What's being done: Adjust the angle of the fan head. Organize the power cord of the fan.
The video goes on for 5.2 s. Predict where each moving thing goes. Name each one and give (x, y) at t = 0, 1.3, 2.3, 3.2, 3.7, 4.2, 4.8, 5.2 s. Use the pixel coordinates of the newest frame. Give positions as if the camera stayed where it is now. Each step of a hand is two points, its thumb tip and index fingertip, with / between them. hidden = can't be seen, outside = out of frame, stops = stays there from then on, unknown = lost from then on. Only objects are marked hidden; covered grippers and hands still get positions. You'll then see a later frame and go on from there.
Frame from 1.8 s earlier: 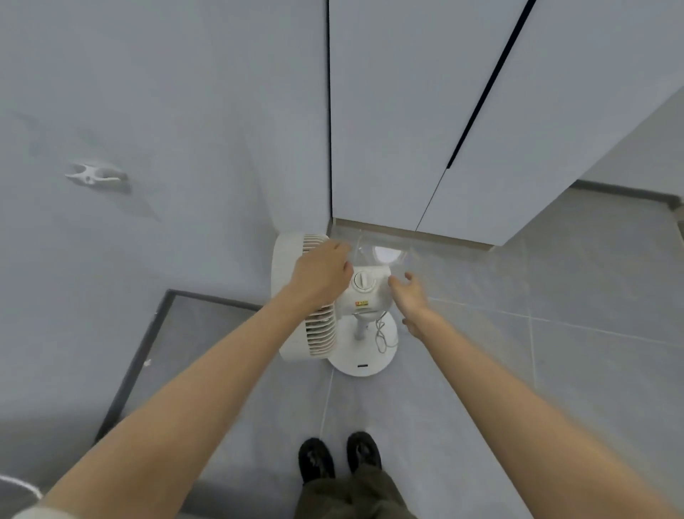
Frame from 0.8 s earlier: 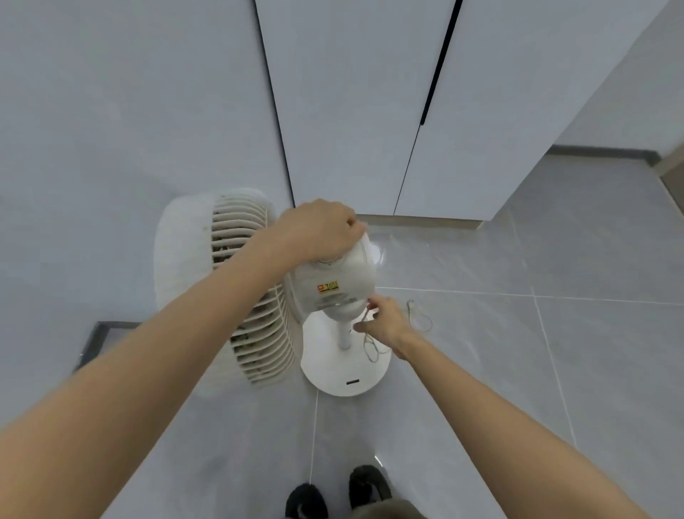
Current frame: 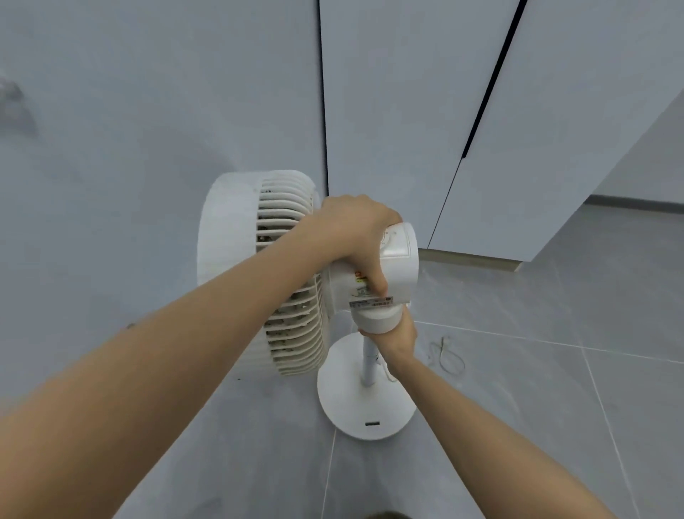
white pedestal fan: (338, 287) (184, 354) outside (53, 406) outside (16, 376) stops
fan power cord with plug: (445, 357) (445, 357) (445, 357) (445, 357) (445, 357) (445, 357) (445, 357) (201, 399)
left hand: (390, 290)/(397, 235) (101, 292)/(98, 196) outside outside outside (40, 404)/(49, 378) (174, 380)/(177, 369) (170, 392)/(175, 378)
right hand: (359, 324)/(379, 311) (211, 370)/(233, 331) outside outside/(9, 346) outside (154, 346)/(157, 348) (254, 385)/(248, 388) (258, 393)/(254, 391)

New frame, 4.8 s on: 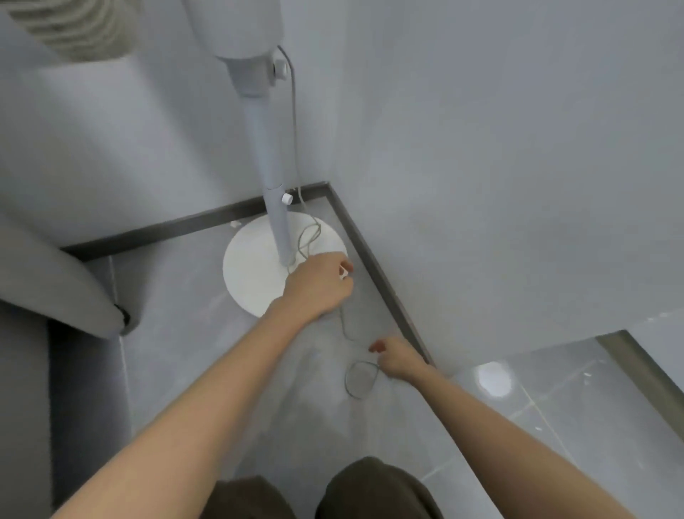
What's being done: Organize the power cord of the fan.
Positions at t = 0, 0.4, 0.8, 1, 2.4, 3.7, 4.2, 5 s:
fan power cord with plug: (343, 323) (341, 316) (322, 291) (338, 282) (433, 52) hidden hidden hidden
left hand: (345, 275)/(354, 267) (321, 279)/(335, 269) (299, 270)/(309, 251) (287, 259)/(292, 239) unknown
right hand: (383, 360)/(371, 352) (367, 361)/(363, 353) (355, 342)/(356, 348) (369, 302)/(360, 307) unknown

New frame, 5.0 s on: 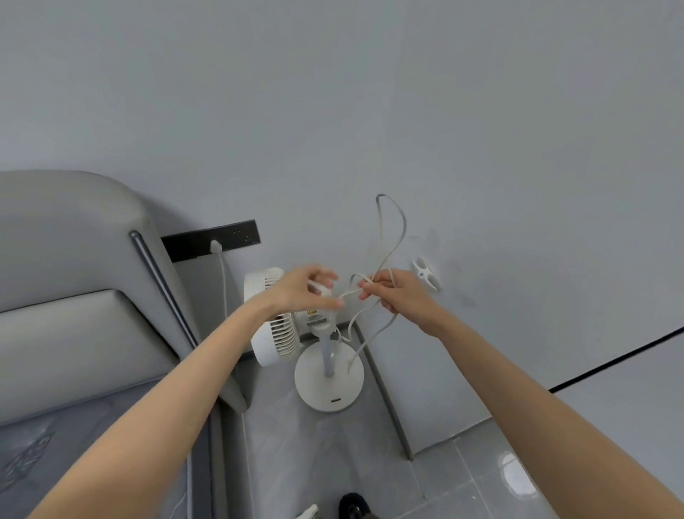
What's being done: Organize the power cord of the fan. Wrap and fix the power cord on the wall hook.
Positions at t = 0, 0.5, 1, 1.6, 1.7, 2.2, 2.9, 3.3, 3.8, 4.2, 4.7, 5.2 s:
fan power cord with plug: (363, 280) (358, 266) (365, 280) (380, 265) (378, 271) (381, 234) (336, 265) (388, 221) (371, 278) (360, 270) (409, 249) (368, 276)
left hand: (344, 300)/(340, 279) (309, 267)/(317, 276) (330, 248)/(328, 235) (328, 299)/(353, 261) (336, 299)/(348, 253) (333, 294)/(336, 300) (397, 232)/(405, 240) (368, 221)/(369, 231) (401, 268)/(416, 267) (412, 247)/(408, 260) (397, 244)/(405, 246) (409, 255)/(413, 256)
right hand: (363, 282)/(363, 293) (378, 277)/(378, 288) (404, 267)/(394, 273) (422, 250)/(413, 256) (419, 248)/(410, 255) (422, 245)/(422, 242) (420, 243)/(419, 251) (440, 258)/(434, 268) (430, 254)/(424, 261) (442, 268)/(437, 275) (445, 293)/(443, 296) (436, 296)/(434, 302)

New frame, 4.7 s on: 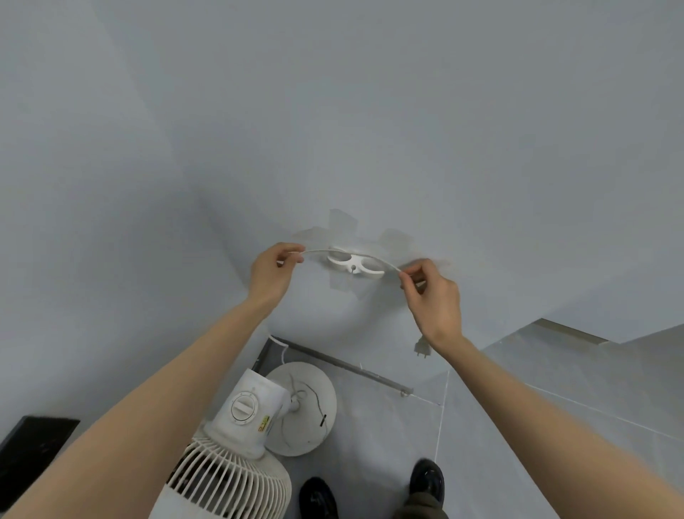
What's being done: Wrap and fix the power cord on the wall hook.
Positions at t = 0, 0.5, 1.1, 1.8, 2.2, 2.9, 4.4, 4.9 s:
fan power cord with plug: (316, 251) (292, 319) (320, 339) (306, 358) (300, 380) (314, 324) (317, 330) (313, 341)
left hand: (294, 255)/(302, 249) (315, 255)/(320, 252) (321, 274)/(328, 271) (306, 342)/(311, 322) (357, 374)/(355, 350) (299, 292)/(295, 286) (374, 265)/(370, 250) (335, 275)/(339, 259)
right hand: (403, 272)/(403, 278) (388, 280)/(388, 286) (380, 296)/(376, 289) (368, 346)/(366, 348) (358, 346)/(361, 334) (374, 290)/(361, 271) (400, 265)/(400, 244) (397, 266)/(402, 253)

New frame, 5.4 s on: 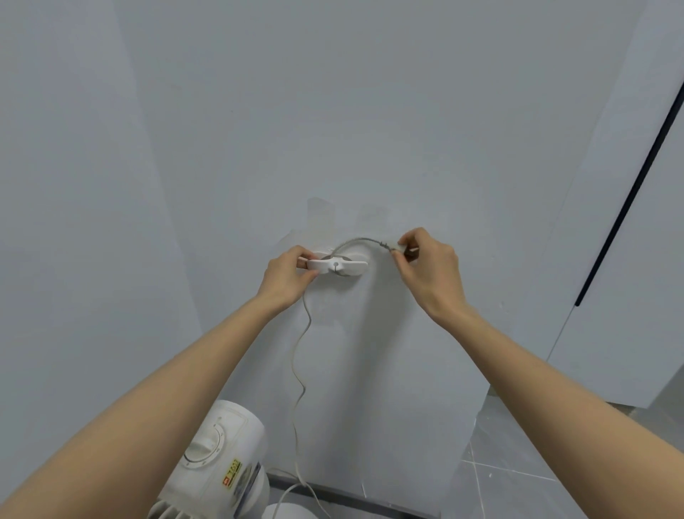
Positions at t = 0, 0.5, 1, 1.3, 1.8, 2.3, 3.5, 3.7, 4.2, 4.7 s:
left hand: (315, 269)/(314, 261) (313, 269)/(312, 262) (315, 270)/(320, 258) (331, 289)/(324, 264) (344, 276)/(328, 261) (342, 268)/(329, 262) (337, 266)/(321, 267) (335, 263)/(323, 263) (335, 261)/(324, 261) (340, 266)/(320, 262)
right hand: (396, 250)/(402, 247) (367, 303)/(371, 310) (348, 273)/(347, 270) (350, 258)/(342, 258) (343, 243)/(339, 240) (353, 243)/(345, 240) (350, 242)/(361, 234) (342, 238)/(346, 236) (343, 250)/(342, 241) (340, 245)/(354, 244)

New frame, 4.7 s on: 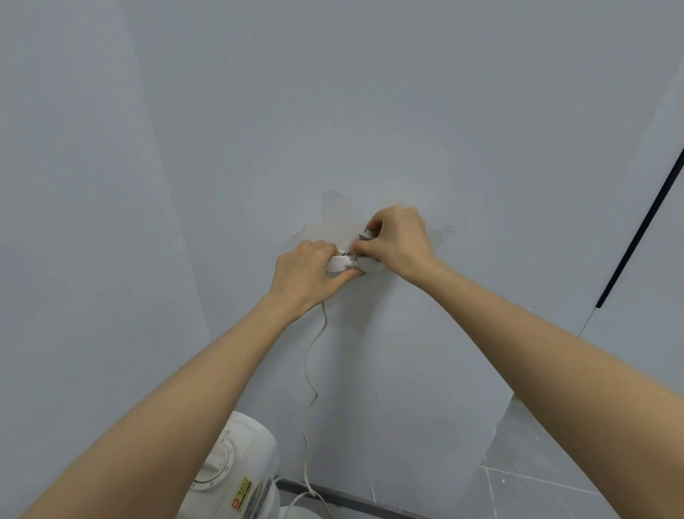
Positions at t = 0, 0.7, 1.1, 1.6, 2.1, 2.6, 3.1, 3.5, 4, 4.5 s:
fan power cord with plug: (307, 358) (309, 360) (311, 359) (307, 357) (306, 360) (307, 360) (307, 359) (310, 358) (323, 379) (339, 381)
left hand: (357, 266)/(334, 261) (352, 261)/(338, 260) (348, 266)/(329, 270) (351, 264)/(346, 259) (347, 267)/(344, 260) (349, 266)/(342, 255) (346, 264)/(339, 255) (331, 269)/(320, 253) (336, 315)/(336, 312) (347, 304)/(348, 305)
right hand: (356, 243)/(371, 242) (351, 244)/(364, 237) (359, 241)/(369, 235) (359, 239)/(371, 239) (361, 241)/(373, 247) (359, 241)/(373, 243) (354, 244)/(355, 230) (372, 242)/(365, 232) (412, 281)/(398, 276) (378, 340)/(362, 328)

